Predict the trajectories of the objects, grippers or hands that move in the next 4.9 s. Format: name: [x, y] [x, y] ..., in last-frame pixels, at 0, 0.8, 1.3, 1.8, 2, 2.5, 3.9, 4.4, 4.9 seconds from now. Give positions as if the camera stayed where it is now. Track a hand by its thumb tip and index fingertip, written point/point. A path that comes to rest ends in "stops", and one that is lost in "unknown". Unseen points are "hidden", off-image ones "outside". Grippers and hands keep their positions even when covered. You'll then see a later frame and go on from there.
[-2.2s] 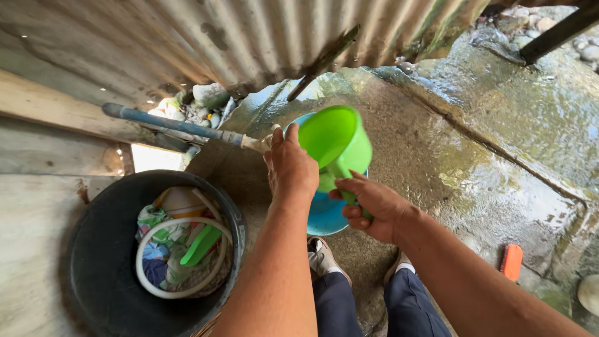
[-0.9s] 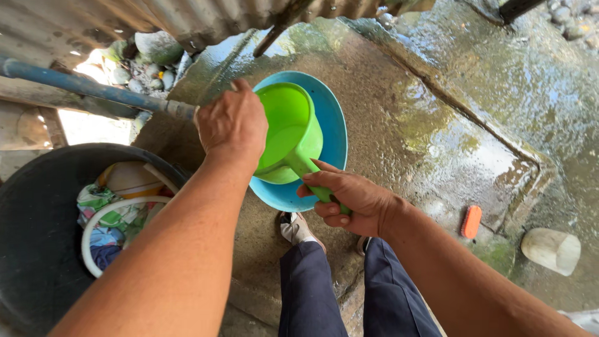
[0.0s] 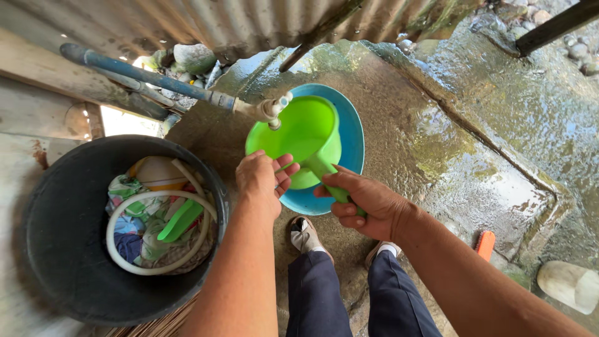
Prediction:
green plastic water dipper: [298, 142] [310, 155] [315, 156] [332, 146] [337, 93] outside [314, 155] [320, 145] [297, 161]
left hand: [264, 160]/[264, 150] [303, 213]/[295, 197] [316, 213]/[309, 198] [325, 172]/[314, 160] [323, 137]/[310, 120] [324, 134]/[307, 124] [311, 168]/[311, 162] [308, 171]/[297, 162] [315, 167]/[309, 154]
right hand: [327, 177]/[318, 174] [350, 172]/[350, 171] [356, 166]/[356, 169] [362, 156]/[364, 161] [343, 127]/[346, 129] [352, 72]/[353, 63] [332, 169]/[329, 171] [319, 173]/[321, 170] [306, 172]/[310, 174]

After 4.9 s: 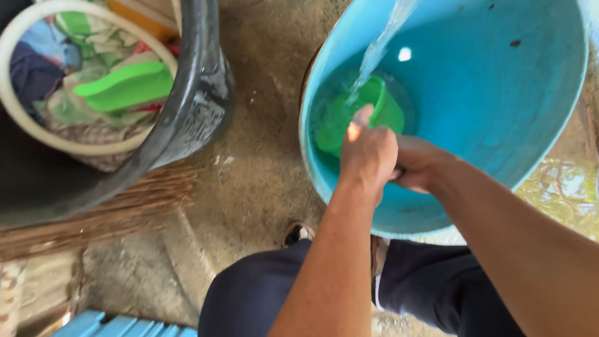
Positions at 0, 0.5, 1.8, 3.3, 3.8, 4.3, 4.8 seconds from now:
green plastic water dipper: [363, 114] [439, 75] outside outside hidden [419, 139] [425, 122]
left hand: [385, 142]/[388, 117] [391, 153]/[386, 126] outside unknown
right hand: [365, 140]/[369, 146] [497, 171]/[483, 172] outside outside unknown

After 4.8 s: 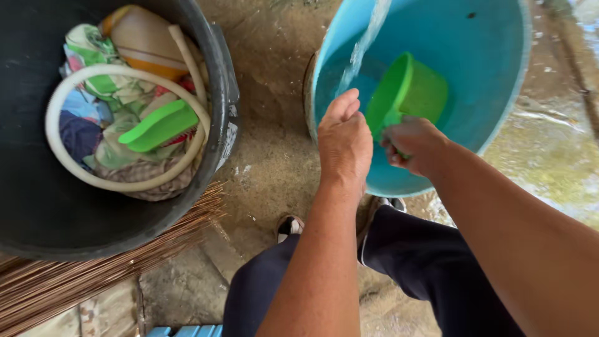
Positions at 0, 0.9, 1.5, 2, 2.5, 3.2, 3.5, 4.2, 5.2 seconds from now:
green plastic water dipper: [406, 95] [393, 75] outside outside outside outside [402, 108] [360, 81] outside
left hand: [357, 116]/[356, 92] [362, 114]/[356, 89] [435, 53]/[412, 15] outside outside [488, 56]/[460, 29] [386, 107]/[377, 88] [359, 101]/[347, 78] [557, 82]/[524, 48]
right hand: [382, 132]/[385, 130] [440, 142]/[431, 133] outside outside outside outside [405, 136]/[401, 145] [351, 119]/[349, 118] outside

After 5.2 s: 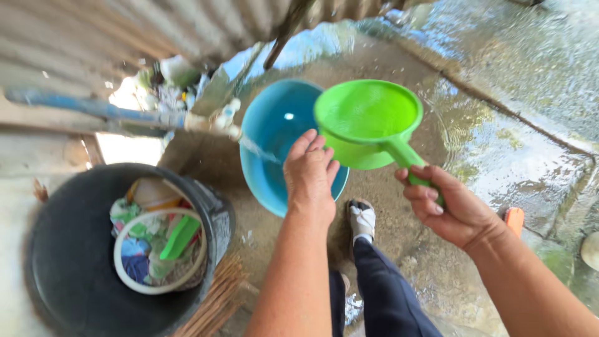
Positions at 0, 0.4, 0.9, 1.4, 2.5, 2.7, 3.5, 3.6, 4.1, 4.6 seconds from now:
green plastic water dipper: [368, 124] [467, 116] [532, 316] [523, 251] outside outside [332, 149] [326, 144] [294, 159] [294, 159]
left hand: [321, 150]/[314, 132] [398, 136]/[392, 118] [522, 253]/[516, 232] [559, 246]/[547, 220] [537, 243]/[520, 209] [522, 237]/[504, 200] [259, 243]/[254, 208] [243, 247]/[240, 214] [200, 266]/[197, 241] [140, 329]/[153, 299]
right hand: [418, 168]/[407, 172] [501, 205]/[488, 203] outside [539, 301]/[542, 300] [581, 244]/[593, 243] [583, 246]/[587, 238] [327, 171]/[324, 173] [324, 169]/[322, 167] [280, 220]/[279, 210] [217, 273]/[218, 271]

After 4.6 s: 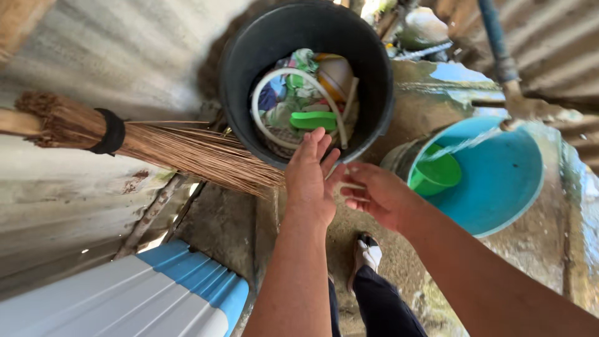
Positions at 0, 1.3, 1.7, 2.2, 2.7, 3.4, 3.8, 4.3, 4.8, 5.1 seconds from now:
stick broom with wooden handle: [164, 145] [174, 125] [144, 164] [129, 220] [129, 232] [148, 229] stops
large black bucket of laundry: [307, 86] [307, 86] [307, 86] [307, 86] [307, 86] [307, 86] [307, 86] [307, 86] [302, 110] [313, 122]
left hand: [307, 138]/[318, 132] [50, 91]/[40, 97] outside outside outside outside [97, 152]/[41, 185] [281, 131]/[261, 146] [300, 160]/[296, 160] [301, 179]/[297, 177]
right hand: [352, 169]/[345, 169] [106, 143]/[73, 89] [51, 210]/[2, 153] [32, 278]/outside [45, 297]/outside [110, 218]/[119, 178] [180, 176]/[196, 141] [337, 155]/[348, 161] [347, 153]/[343, 156] [344, 175]/[341, 177]

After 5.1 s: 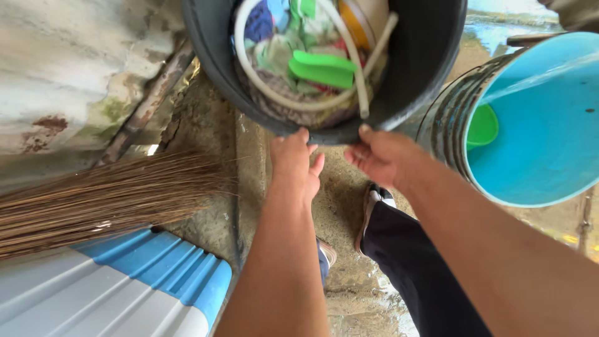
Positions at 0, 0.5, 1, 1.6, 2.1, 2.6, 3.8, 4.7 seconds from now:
large black bucket of laundry: [324, 42] [340, 156] [335, 175] [343, 230] [331, 301] [327, 309] [289, 326] [289, 326]
left hand: [304, 133]/[296, 131] [321, 251]/[311, 242] [346, 265]/[339, 252] [301, 319]/[294, 307] outside outside [435, 318]/[413, 257] [480, 124]/[463, 112]
right hand: [359, 127]/[355, 131] [371, 246]/[365, 245] [401, 231]/[395, 230] [356, 300]/[354, 300] outside outside [552, 278]/[503, 243] [542, 154]/[528, 147]

